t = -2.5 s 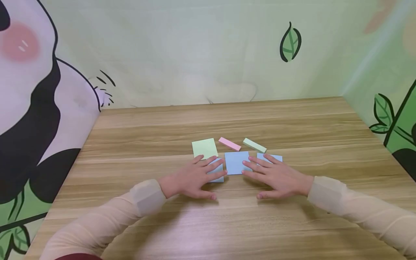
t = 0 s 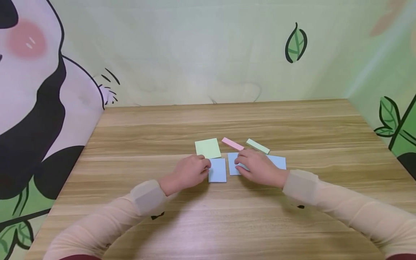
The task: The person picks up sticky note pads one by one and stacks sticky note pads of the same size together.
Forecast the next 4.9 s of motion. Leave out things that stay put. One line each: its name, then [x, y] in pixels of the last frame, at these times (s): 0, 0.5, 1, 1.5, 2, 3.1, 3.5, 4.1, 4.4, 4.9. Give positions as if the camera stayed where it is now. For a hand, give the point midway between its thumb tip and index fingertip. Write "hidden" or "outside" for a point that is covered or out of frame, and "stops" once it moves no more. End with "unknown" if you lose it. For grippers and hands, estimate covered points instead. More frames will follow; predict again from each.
left hand: [206, 166] [205, 167] [205, 167] [206, 169] [206, 170] [206, 173] [205, 175] [205, 177] [205, 173] [207, 168]
right hand: [232, 163] [229, 161] [226, 162] [223, 163] [222, 163] [221, 166] [220, 168] [221, 169] [226, 167] [241, 159]

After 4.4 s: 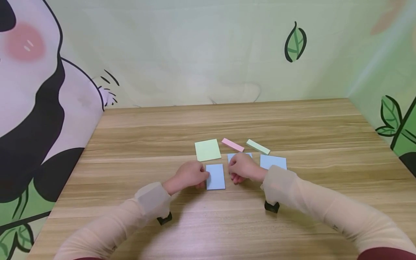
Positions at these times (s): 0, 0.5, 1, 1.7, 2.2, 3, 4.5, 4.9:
left hand: [205, 174] [206, 169] [204, 163] [201, 159] [205, 163] [222, 170] [249, 170] [250, 168]
right hand: [226, 168] [241, 160] [240, 152] [250, 141] [257, 145] [263, 150] [263, 154] [263, 154]

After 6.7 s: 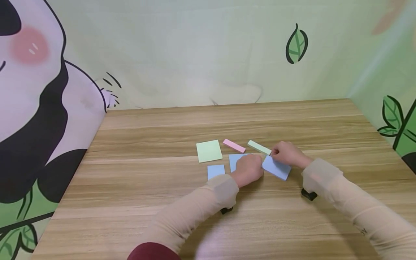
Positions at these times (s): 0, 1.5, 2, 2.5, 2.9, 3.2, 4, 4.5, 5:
left hand: [251, 167] [256, 168] [256, 167] [257, 171] [257, 173] [257, 173] [252, 177] [246, 182] [234, 180]
right hand: [267, 156] [269, 157] [270, 158] [273, 161] [272, 163] [272, 163] [270, 159] [261, 161] [259, 159]

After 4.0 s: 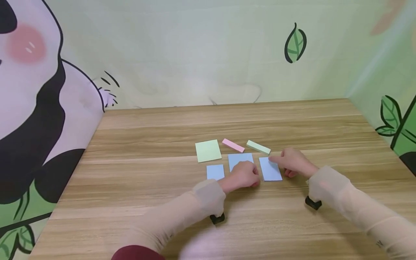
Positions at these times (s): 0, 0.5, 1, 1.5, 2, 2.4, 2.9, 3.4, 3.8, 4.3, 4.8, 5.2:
blue rectangular sticky note pad: [270, 170] [270, 170] [270, 170] [271, 170] [271, 170] [268, 169] [260, 169] [251, 171] [244, 172] [235, 172] [227, 175] [222, 176]
left hand: [250, 177] [244, 182] [233, 180] [222, 177] [216, 176] [212, 176] [206, 176] [203, 174] stops
right hand: [269, 159] [260, 161] [258, 159] [258, 159] [258, 160] [255, 158] [249, 158] [239, 157] [233, 158] [225, 162] [217, 163] [213, 163]

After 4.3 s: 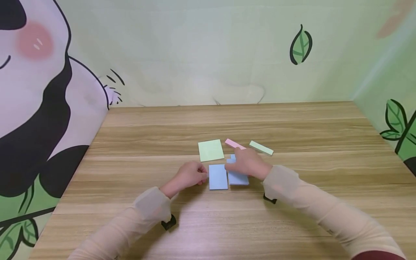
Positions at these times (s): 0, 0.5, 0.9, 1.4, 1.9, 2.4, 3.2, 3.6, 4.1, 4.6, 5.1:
blue rectangular sticky note pad: [238, 173] [229, 175] [224, 175] [221, 176] stops
right hand: [228, 162] [220, 162] [216, 162] [214, 164] [211, 165] [221, 162] [223, 161] stops

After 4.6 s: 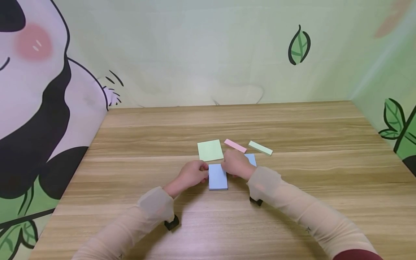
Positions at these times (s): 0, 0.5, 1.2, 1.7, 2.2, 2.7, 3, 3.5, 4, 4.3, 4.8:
left hand: [206, 169] [206, 171] [211, 183] [213, 182] [212, 183] [212, 183] [211, 184] [203, 170] [206, 171] [206, 173] [205, 179]
right hand: [223, 162] [223, 160] [212, 161] [211, 161] [216, 159] [218, 160] [224, 155] [227, 163] [225, 165] [225, 166] [226, 172]

